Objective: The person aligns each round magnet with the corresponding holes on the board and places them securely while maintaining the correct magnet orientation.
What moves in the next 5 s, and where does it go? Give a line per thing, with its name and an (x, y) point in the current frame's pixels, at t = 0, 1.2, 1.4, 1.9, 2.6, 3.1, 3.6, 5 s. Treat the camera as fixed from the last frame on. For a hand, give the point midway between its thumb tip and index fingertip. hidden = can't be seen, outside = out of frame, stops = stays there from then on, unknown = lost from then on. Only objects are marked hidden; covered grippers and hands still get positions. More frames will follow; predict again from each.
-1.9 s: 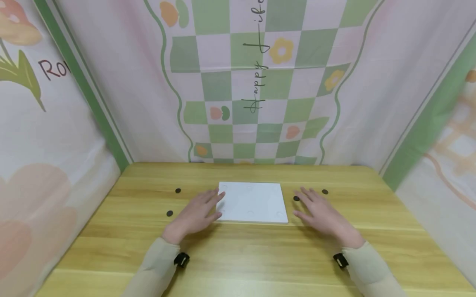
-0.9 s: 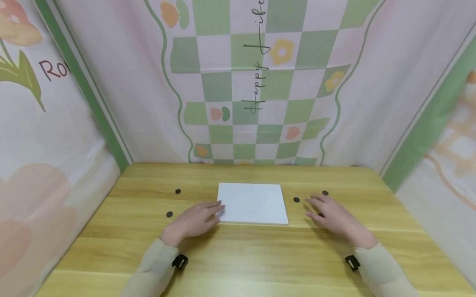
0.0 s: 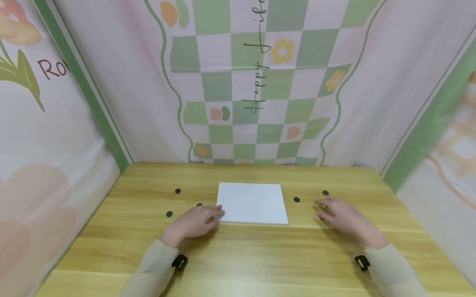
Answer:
right hand: (325, 207) (329, 215) stops

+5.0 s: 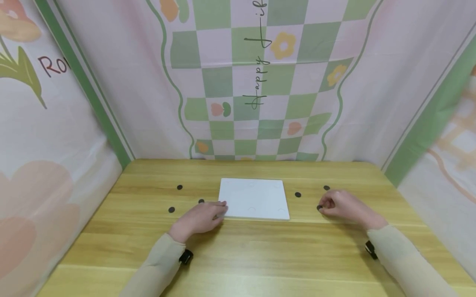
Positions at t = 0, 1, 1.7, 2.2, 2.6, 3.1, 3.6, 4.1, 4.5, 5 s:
round black magnet: (320, 207) (311, 207) (306, 205) (302, 205) (299, 205) (295, 205) (291, 204) (286, 205) (283, 206) (282, 208)
right hand: (330, 209) (322, 208) (317, 207) (313, 207) (310, 207) (306, 208) (302, 207) (297, 207) (295, 208) (294, 209)

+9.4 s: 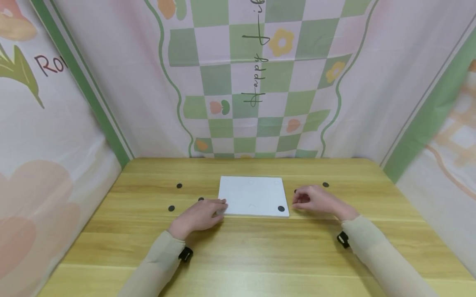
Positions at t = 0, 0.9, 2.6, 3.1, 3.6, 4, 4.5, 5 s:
right hand: (303, 207) (308, 200) (308, 193) stops

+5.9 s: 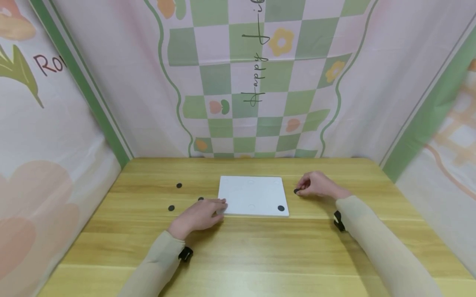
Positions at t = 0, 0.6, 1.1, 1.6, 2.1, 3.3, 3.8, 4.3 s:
round black magnet: (296, 191) (295, 191) (294, 190) (291, 186) (288, 184) (282, 181) (280, 181) (277, 181)
right hand: (307, 192) (306, 192) (305, 190) (302, 187) (300, 185) (293, 182) (290, 182) (288, 182)

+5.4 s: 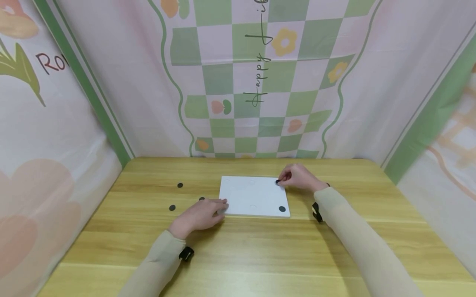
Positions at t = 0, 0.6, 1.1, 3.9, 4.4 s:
right hand: (289, 183) (288, 183) (288, 183) (309, 181) (317, 181)

